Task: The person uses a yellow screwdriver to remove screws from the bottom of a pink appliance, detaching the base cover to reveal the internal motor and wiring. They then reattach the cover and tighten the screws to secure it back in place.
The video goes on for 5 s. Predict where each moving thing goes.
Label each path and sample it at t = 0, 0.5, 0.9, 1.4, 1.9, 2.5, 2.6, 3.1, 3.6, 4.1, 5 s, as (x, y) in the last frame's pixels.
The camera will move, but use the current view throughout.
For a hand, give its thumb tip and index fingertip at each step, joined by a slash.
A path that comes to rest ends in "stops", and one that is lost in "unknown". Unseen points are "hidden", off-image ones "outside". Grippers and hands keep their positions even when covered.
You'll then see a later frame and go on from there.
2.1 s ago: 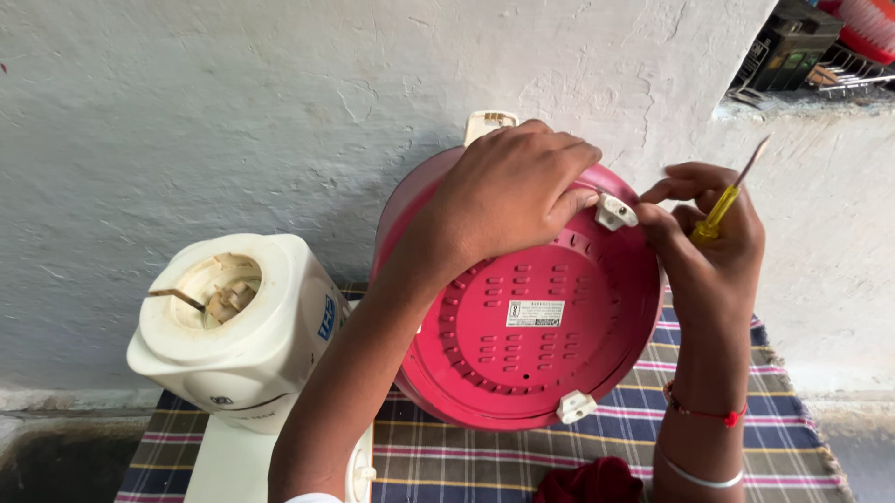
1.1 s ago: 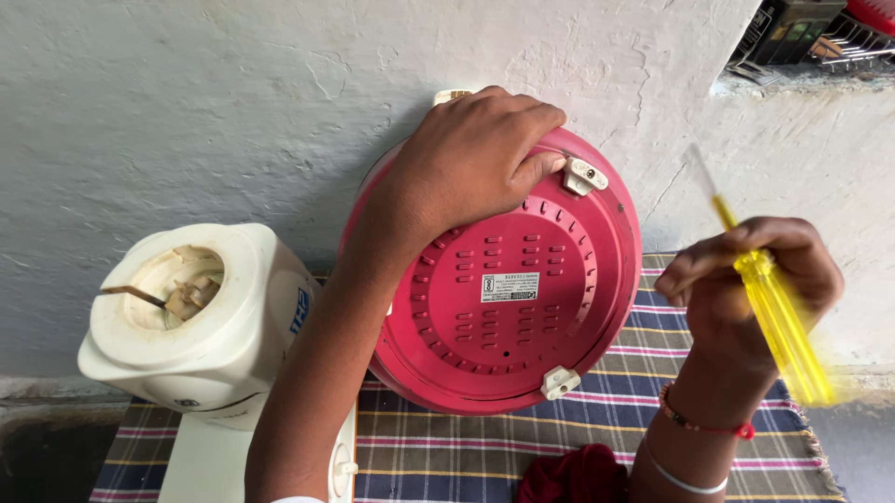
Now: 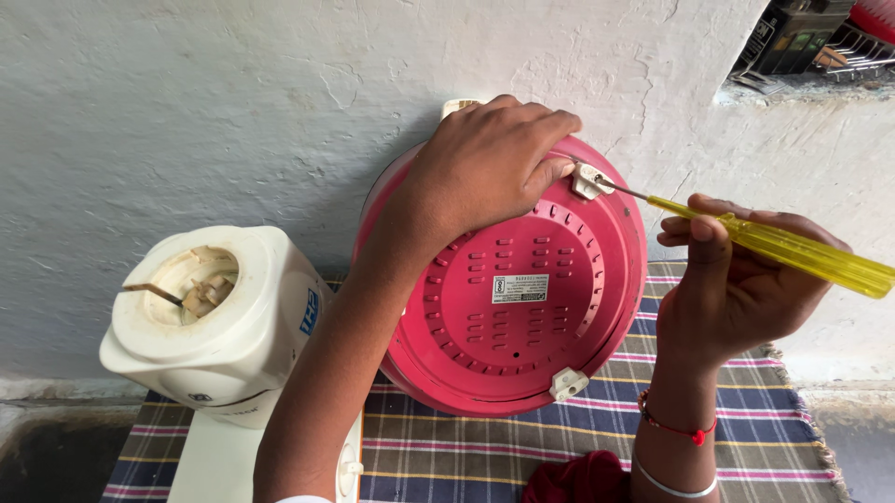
yellow screwdriver: (748, 233) (740, 166) (713, 160) (724, 166) (715, 177) (682, 194) (665, 189) (667, 193) (666, 188) (675, 181) (711, 181)
left hand: (567, 164)/(570, 128) (574, 174)/(597, 138) (618, 174)/(634, 161) (628, 176)/(647, 163) (619, 165)/(656, 169) (584, 147)/(606, 147) (583, 148)/(602, 151) (582, 160)/(598, 160) (577, 158)/(577, 154) (568, 157)/(555, 141) (528, 151)/(561, 132)
right hand: (713, 213)/(761, 224) (665, 143)/(747, 163) (627, 159)/(695, 148) (718, 175)/(747, 135) (721, 217)/(703, 178) (737, 236)/(726, 196) (738, 228)/(736, 207) (726, 244)/(716, 211) (742, 204)/(731, 198) (746, 194)/(771, 180) (759, 193)/(768, 206)

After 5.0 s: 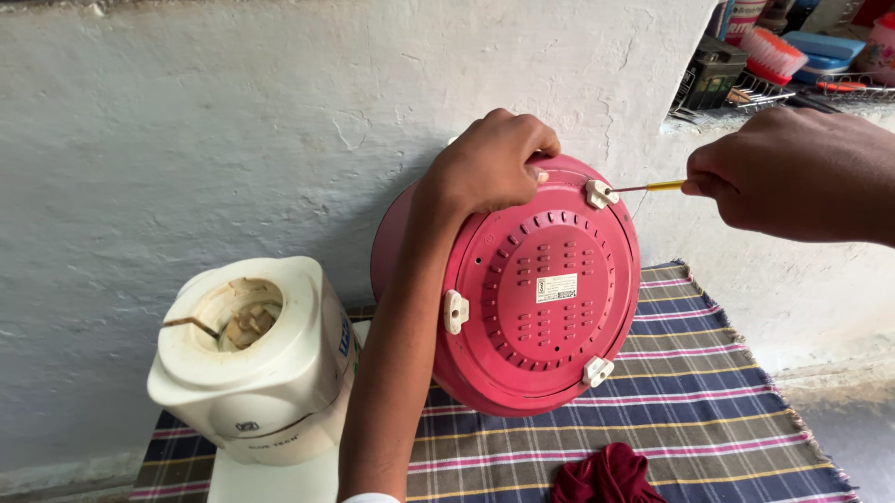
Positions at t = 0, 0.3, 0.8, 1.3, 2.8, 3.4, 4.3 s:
yellow screwdriver: (671, 184) (660, 191) (689, 196) (698, 192) (620, 160) (587, 107) (595, 140)
left hand: (527, 173)/(550, 157) (539, 170)/(540, 150) (563, 174)/(570, 168) (568, 180)/(574, 171) (513, 173)/(537, 150) (532, 168)/(535, 156) (549, 172)/(548, 169)
right hand: (710, 188)/(716, 199) (718, 202)/(683, 180) (734, 214)/(719, 185) (721, 213)/(730, 202) (648, 184)/(635, 154) (590, 115)/(580, 107) (603, 152)/(589, 140)

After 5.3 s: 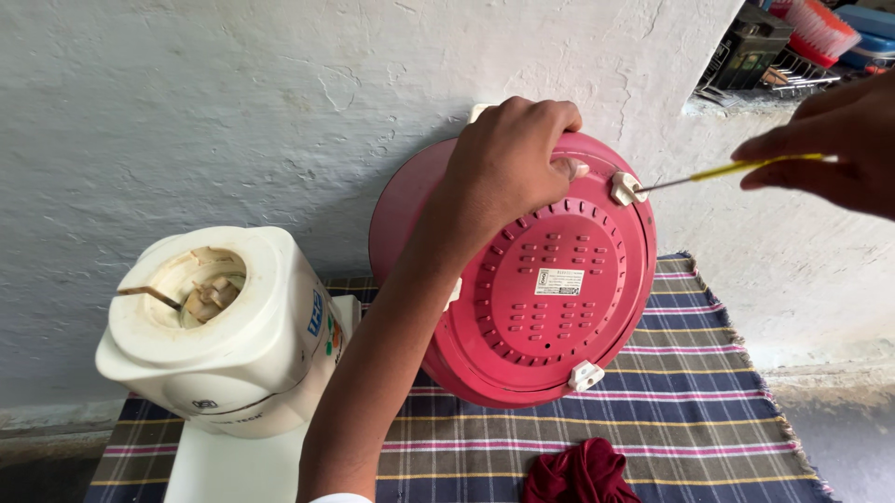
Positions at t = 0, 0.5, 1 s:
yellow screwdriver: (727, 169) (710, 176) (687, 189)
right hand: (751, 192)/(738, 165) (738, 205)/(736, 174) (753, 210)/(742, 176)

